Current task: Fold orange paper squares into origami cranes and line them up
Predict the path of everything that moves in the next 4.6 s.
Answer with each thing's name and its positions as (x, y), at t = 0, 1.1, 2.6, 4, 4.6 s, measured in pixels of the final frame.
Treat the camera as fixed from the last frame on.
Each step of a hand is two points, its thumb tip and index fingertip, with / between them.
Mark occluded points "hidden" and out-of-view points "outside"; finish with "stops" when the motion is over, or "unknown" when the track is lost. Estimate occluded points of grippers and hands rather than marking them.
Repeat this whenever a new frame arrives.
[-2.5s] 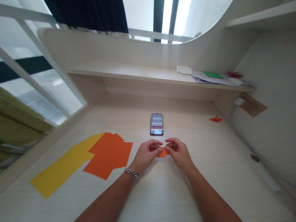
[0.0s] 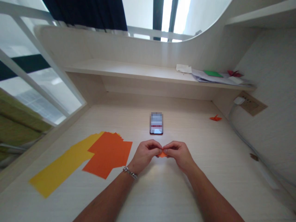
partly folded orange origami paper: (163, 154) (162, 152) (162, 152) (161, 153) (163, 147)
left hand: (161, 151)/(163, 150) (163, 150)/(162, 147) (162, 150)/(159, 146) (160, 147)/(158, 138) (162, 146)/(160, 139)
right hand: (164, 151)/(164, 149) (164, 150)/(163, 148) (165, 150)/(164, 152) (163, 149)/(162, 151) (164, 145)/(164, 149)

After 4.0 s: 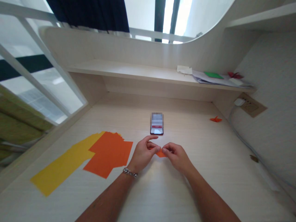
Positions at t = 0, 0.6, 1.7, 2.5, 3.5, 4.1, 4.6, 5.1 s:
left hand: (160, 147)/(158, 138) (162, 147)/(160, 139) (162, 148)/(161, 144) (161, 150)/(163, 148) (161, 151)/(163, 150) (162, 150)/(163, 149) (162, 148)/(163, 148) (161, 149)/(161, 145)
right hand: (163, 149)/(162, 152) (164, 145)/(164, 149) (164, 149)/(163, 144) (163, 151)/(162, 148) (165, 148)/(163, 147) (164, 149)/(163, 148) (163, 149)/(162, 148) (163, 149)/(164, 146)

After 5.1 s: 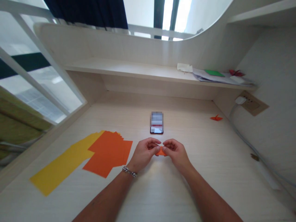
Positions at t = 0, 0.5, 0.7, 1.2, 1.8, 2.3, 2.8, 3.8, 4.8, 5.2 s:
partly folded orange origami paper: (161, 151) (162, 151) (162, 151) (162, 150) (162, 152) (163, 150) (160, 141) (162, 149) (163, 152) (163, 151)
left hand: (161, 148)/(161, 144) (161, 149)/(161, 144) (161, 149)/(160, 145) (160, 147)/(160, 145) (161, 149)/(161, 145) (162, 147)/(160, 144) (159, 143)/(159, 140) (163, 148)/(163, 147) (162, 150)/(164, 149) (162, 149)/(163, 145)

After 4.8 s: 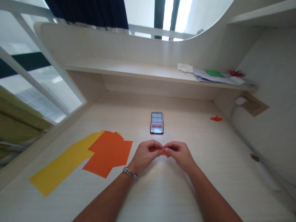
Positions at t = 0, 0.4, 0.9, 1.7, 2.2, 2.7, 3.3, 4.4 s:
partly folded orange origami paper: (163, 152) (163, 151) (163, 152) (162, 152) (161, 153) (161, 153) (165, 143) (163, 141)
left hand: (163, 151)/(164, 150) (162, 149)/(163, 145) (162, 150)/(161, 146) (162, 149)/(161, 148) (161, 150)/(158, 146) (161, 148)/(159, 142) (162, 144)/(160, 143) (163, 145)/(160, 142)
right hand: (164, 150)/(163, 148) (166, 149)/(164, 148) (165, 150)/(166, 149) (165, 150)/(164, 153) (165, 151)/(164, 153) (163, 151)/(163, 153) (167, 143)/(166, 143) (166, 143)/(166, 141)

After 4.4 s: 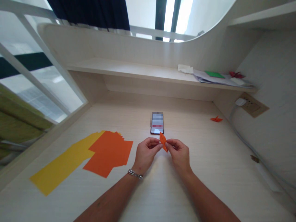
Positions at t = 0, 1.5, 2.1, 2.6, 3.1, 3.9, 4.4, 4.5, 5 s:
partly folded orange origami paper: (163, 142) (163, 140) (163, 140) (163, 140) (163, 141) (165, 140) stops
left hand: (163, 145)/(160, 142) (162, 145)/(161, 142) (161, 144)/(160, 141) (161, 143)/(160, 142) (161, 144)/(160, 142) (162, 147)/(166, 145) (167, 151)/(171, 144) (166, 149)/(168, 145) (163, 146)/(166, 144)

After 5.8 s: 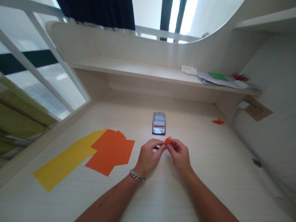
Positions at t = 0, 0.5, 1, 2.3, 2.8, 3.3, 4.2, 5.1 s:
partly folded orange origami paper: (168, 141) (165, 146) (164, 147) (165, 152) (166, 153) (165, 156) (164, 150) (162, 146)
left hand: (165, 146)/(167, 144) (165, 145)/(165, 142) (165, 144)/(165, 144) (167, 150)/(163, 142) (168, 151)/(165, 144) (168, 153)/(165, 145) (165, 147)/(161, 141) (161, 141)/(161, 143)
right hand: (167, 145)/(166, 142) (166, 146)/(164, 144) (165, 146)/(164, 145) (166, 145)/(166, 146) (165, 148)/(165, 148) (165, 146)/(165, 148) (164, 147)/(164, 148) (164, 147)/(166, 144)

